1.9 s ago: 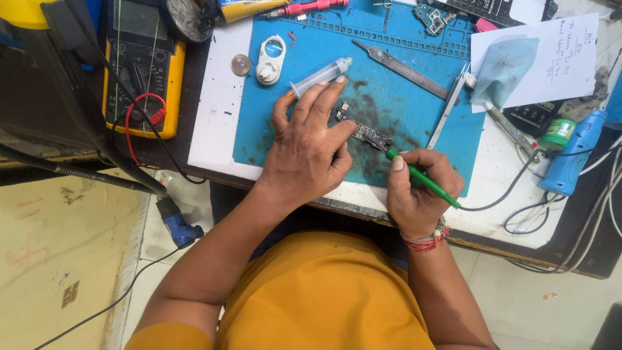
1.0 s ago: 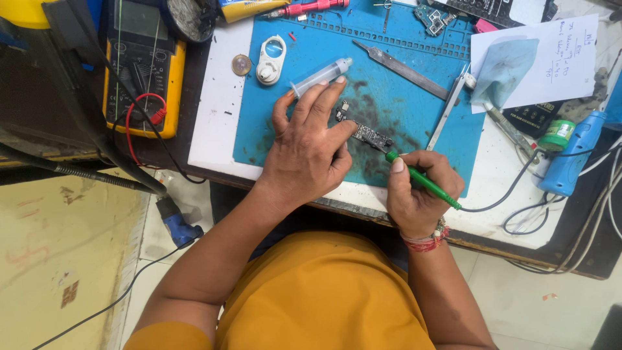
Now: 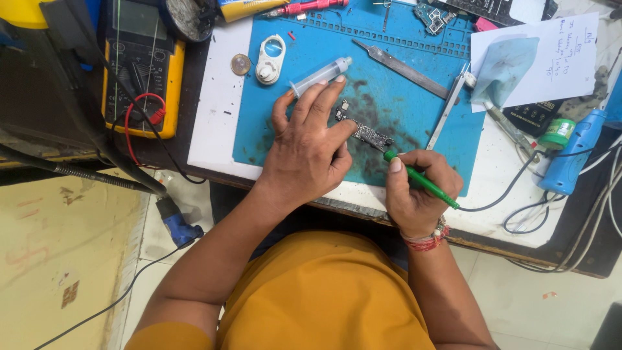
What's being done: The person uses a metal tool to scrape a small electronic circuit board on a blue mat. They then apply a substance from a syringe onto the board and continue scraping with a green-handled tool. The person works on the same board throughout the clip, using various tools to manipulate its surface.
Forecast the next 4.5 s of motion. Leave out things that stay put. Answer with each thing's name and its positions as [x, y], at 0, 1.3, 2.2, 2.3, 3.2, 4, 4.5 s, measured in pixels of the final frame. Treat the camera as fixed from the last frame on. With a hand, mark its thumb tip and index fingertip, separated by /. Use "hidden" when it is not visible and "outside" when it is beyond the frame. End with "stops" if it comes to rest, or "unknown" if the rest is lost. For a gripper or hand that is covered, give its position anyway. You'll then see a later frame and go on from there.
green-handled soldering iron: [410, 171] [409, 171] [410, 169] [412, 169] [410, 173] [409, 172] [429, 156]
right hand: [398, 156]/[405, 158] [398, 154]/[405, 157] [399, 154]/[406, 156] [400, 154]/[407, 156] [398, 155]/[406, 157] [398, 155]/[404, 157] [410, 146]/[419, 128]

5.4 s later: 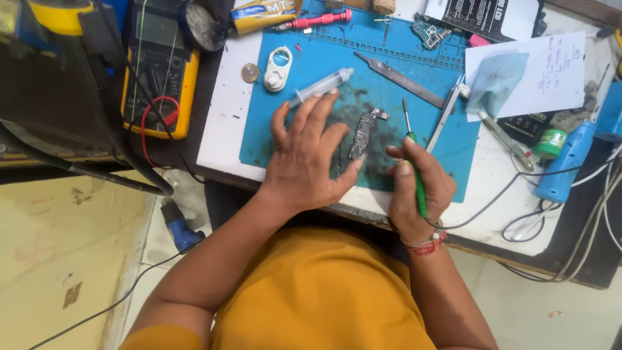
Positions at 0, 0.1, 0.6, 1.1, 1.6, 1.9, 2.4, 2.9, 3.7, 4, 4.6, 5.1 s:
green-handled soldering iron: [415, 161] [415, 160] [419, 170] [406, 176] stops
left hand: [352, 162]/[342, 131] [357, 166]/[344, 134] [353, 164]/[340, 143] stops
right hand: [400, 163]/[411, 138] [406, 162]/[421, 139] [410, 160]/[417, 151] [392, 164]/[401, 162] stops

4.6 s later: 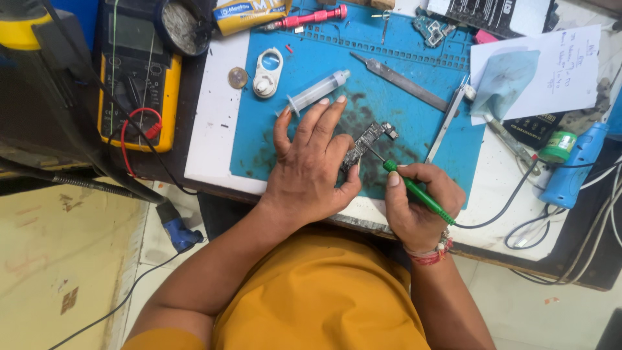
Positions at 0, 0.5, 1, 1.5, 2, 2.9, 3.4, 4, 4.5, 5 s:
green-handled soldering iron: [409, 184] [409, 183] [413, 184] [411, 185] [411, 186] [410, 184] [410, 184] [414, 188] [413, 186] [422, 187]
right hand: [396, 171]/[403, 170] [397, 171]/[405, 170] [400, 171]/[409, 169] [398, 171]/[407, 170] [398, 171]/[406, 171] [398, 170]/[407, 170] [399, 171]/[408, 171] [403, 173]/[410, 173] [401, 172]/[409, 172] [411, 172]/[419, 169]

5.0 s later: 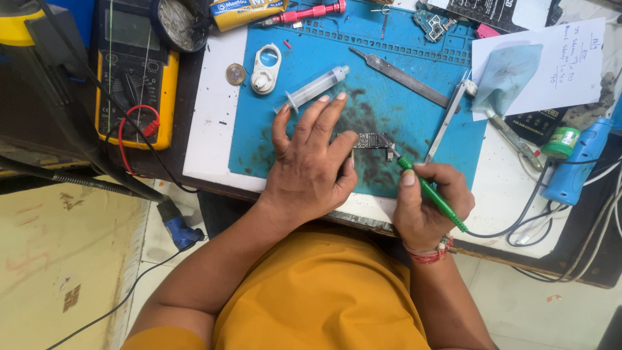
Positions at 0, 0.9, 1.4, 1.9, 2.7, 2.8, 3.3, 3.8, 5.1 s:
green-handled soldering iron: [423, 185] [411, 185] [406, 185] stops
right hand: [411, 169]/[419, 166] [398, 172]/[408, 170] [391, 172]/[401, 171] stops

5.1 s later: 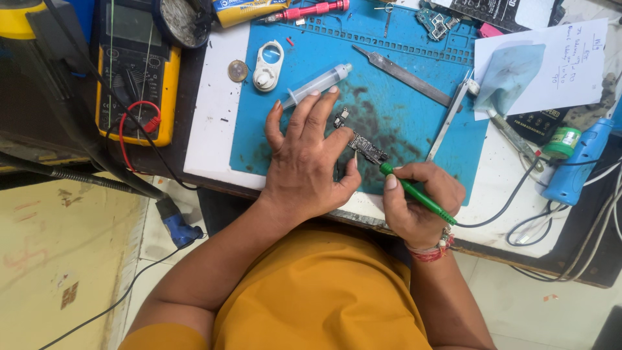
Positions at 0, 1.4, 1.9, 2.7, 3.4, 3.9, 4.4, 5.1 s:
green-handled soldering iron: [406, 185] [408, 183] [421, 168] [415, 176] [406, 183] stops
right hand: [393, 172]/[402, 172] [395, 172]/[404, 171] [405, 159]/[413, 143] [401, 164]/[412, 161] [393, 169]/[401, 169] stops

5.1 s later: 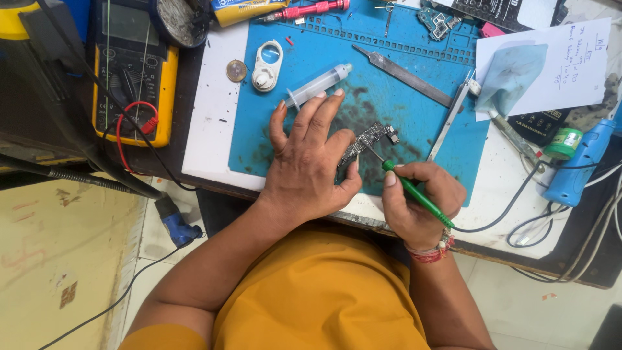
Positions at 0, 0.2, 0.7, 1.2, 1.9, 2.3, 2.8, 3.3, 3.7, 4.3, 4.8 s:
green-handled soldering iron: [407, 185] [408, 185] [407, 185] [407, 185] [419, 183] [422, 182] [414, 184] stops
right hand: [393, 170]/[401, 170] [394, 171]/[403, 170] [394, 172]/[402, 171] [393, 172]/[402, 171] [406, 168]/[415, 167] [409, 168]/[416, 165] [399, 169]/[407, 168] stops

